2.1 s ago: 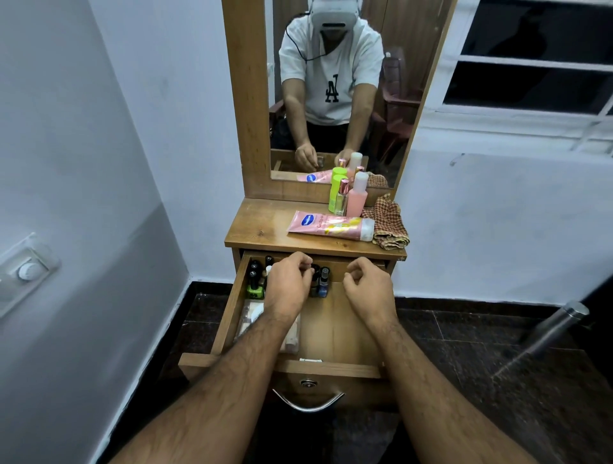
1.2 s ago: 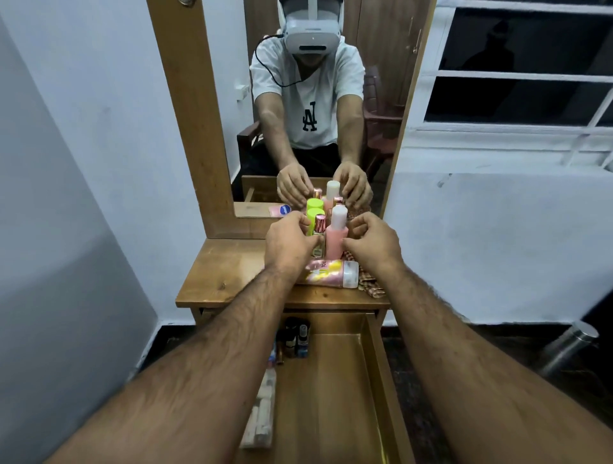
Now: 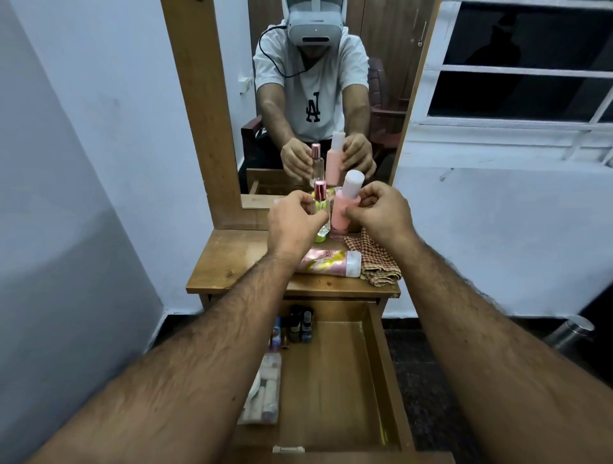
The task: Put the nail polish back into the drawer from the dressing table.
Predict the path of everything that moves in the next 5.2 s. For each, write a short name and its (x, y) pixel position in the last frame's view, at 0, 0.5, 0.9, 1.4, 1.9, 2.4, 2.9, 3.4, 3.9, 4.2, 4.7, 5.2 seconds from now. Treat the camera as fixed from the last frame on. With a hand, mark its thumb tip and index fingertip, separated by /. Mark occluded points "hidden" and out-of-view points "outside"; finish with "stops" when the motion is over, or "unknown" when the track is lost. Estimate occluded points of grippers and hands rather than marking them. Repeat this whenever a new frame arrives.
slim clear perfume bottle: (321, 212) (309, 297) (316, 352) (318, 362) (314, 363) (309, 371) (314, 370) (324, 369) (335, 348) (338, 340) stops
pink bottle with white cap: (346, 202) (340, 277) (343, 344) (345, 353) (341, 352) (336, 363) (350, 339) (353, 334) stops
left hand: (324, 207)/(316, 201) (314, 293)/(311, 286) (318, 346)/(317, 345) (318, 353)/(316, 357) (315, 354)/(311, 351) (309, 361)/(305, 359) (314, 359)/(308, 356) (324, 358)/(319, 358) (336, 340)/(331, 345) (336, 332)/(335, 337) (336, 356)/(330, 352) (337, 353)/(335, 347)
right hand: (343, 209)/(355, 200) (340, 285)/(352, 276) (340, 343)/(348, 340) (352, 343)/(356, 333) (348, 343)/(346, 353) (345, 354)/(347, 356) (354, 356)/(350, 341) (356, 349)/(351, 341) (353, 349)/(350, 342) (353, 347)/(349, 352) (353, 347)/(357, 350) (351, 345)/(354, 351)

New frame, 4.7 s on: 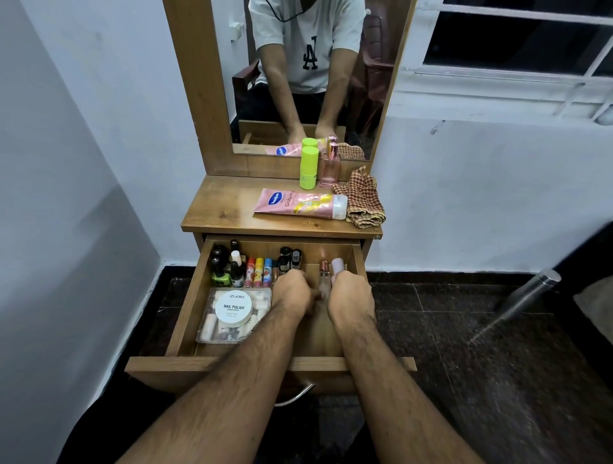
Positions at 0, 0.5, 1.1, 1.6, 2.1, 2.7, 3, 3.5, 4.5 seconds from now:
lime green bottle: (308, 167) (308, 167) (308, 167) (308, 167) (308, 167) (308, 167) (311, 169) (311, 147) (279, 268)
pink glass perfume bottle: (329, 166) (329, 166) (329, 166) (329, 166) (329, 166) (329, 166) (330, 167) (330, 148) (314, 285)
left hand: (321, 292)/(316, 288) (322, 289)/(321, 284) (322, 287)/(319, 276) (319, 286)/(318, 279) (290, 223)/(289, 216) (311, 169)/(300, 157) (313, 175)/(303, 160) (314, 153)/(303, 137) (284, 277)/(274, 261)
right hand: (336, 282)/(340, 286) (335, 280)/(337, 287) (335, 285)/(340, 280) (331, 283)/(336, 279) (338, 223)/(336, 220) (334, 168)/(344, 154) (329, 169)/(338, 158) (329, 151)/(336, 136) (311, 279)/(317, 275)

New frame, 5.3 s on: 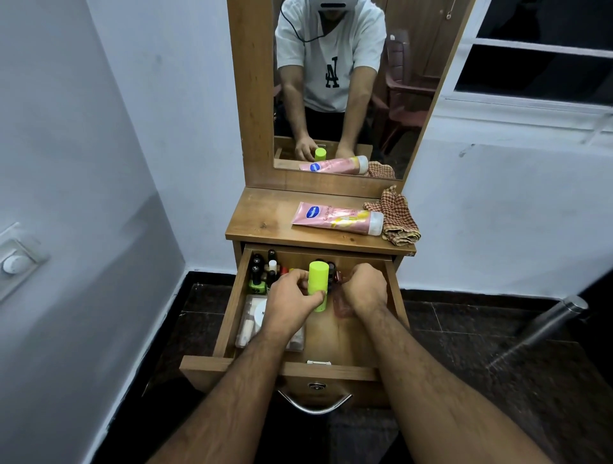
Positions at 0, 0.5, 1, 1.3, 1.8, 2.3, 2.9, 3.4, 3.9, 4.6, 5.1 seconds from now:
pink glass perfume bottle: (341, 296) (337, 299) (341, 297) (342, 296) (348, 315) stops
pink Vaseline lotion tube: (337, 218) (337, 218) (337, 218) (337, 218) (337, 218) (337, 218) (337, 218) (337, 218) (334, 216) (335, 286) (335, 351)
left hand: (322, 293)/(312, 277) (322, 293)/(311, 276) (321, 294)/(309, 277) (318, 295)/(305, 275) (323, 303)/(315, 282) (317, 295)/(312, 276) (316, 295)/(310, 279) (293, 238)/(291, 232) (296, 211)/(286, 204) (286, 282)/(286, 286) (294, 349)/(275, 335)
right hand: (349, 287)/(347, 285) (332, 303)/(342, 293) (337, 302)/(342, 299) (336, 306)/(344, 295) (331, 298)/(328, 294) (334, 296)/(330, 297) (333, 295)/(329, 296) (380, 238)/(377, 238) (358, 227)/(362, 208) (369, 300)/(362, 269) (364, 351)/(361, 325)

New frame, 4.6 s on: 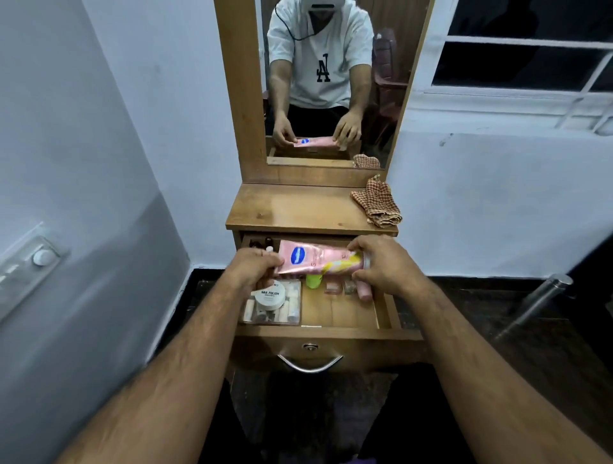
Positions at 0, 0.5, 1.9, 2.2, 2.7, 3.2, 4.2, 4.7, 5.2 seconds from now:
pink Vaseline lotion tube: (321, 259) (324, 315) (326, 321) (325, 323) (322, 351) (322, 351) (322, 351) (322, 351) hidden
wooden drawer with metal handle: (310, 347) (310, 347) (310, 347) (310, 347) (310, 347) (309, 346) (310, 313) (311, 278) (311, 256)
left hand: (281, 262)/(281, 265) (290, 320)/(274, 311) (296, 323)/(280, 311) (297, 298)/(286, 306) (303, 310)/(294, 293) (297, 362)/(277, 311) (289, 348)/(271, 289) (293, 307)/(276, 254) (287, 289)/(264, 250)
right hand: (354, 272)/(347, 246) (352, 319)/(350, 298) (352, 319)/(342, 315) (351, 312)/(346, 285) (339, 302)/(343, 288) (336, 360)/(354, 318) (334, 337)/(349, 290) (339, 299)/(359, 265) (328, 282)/(353, 249)

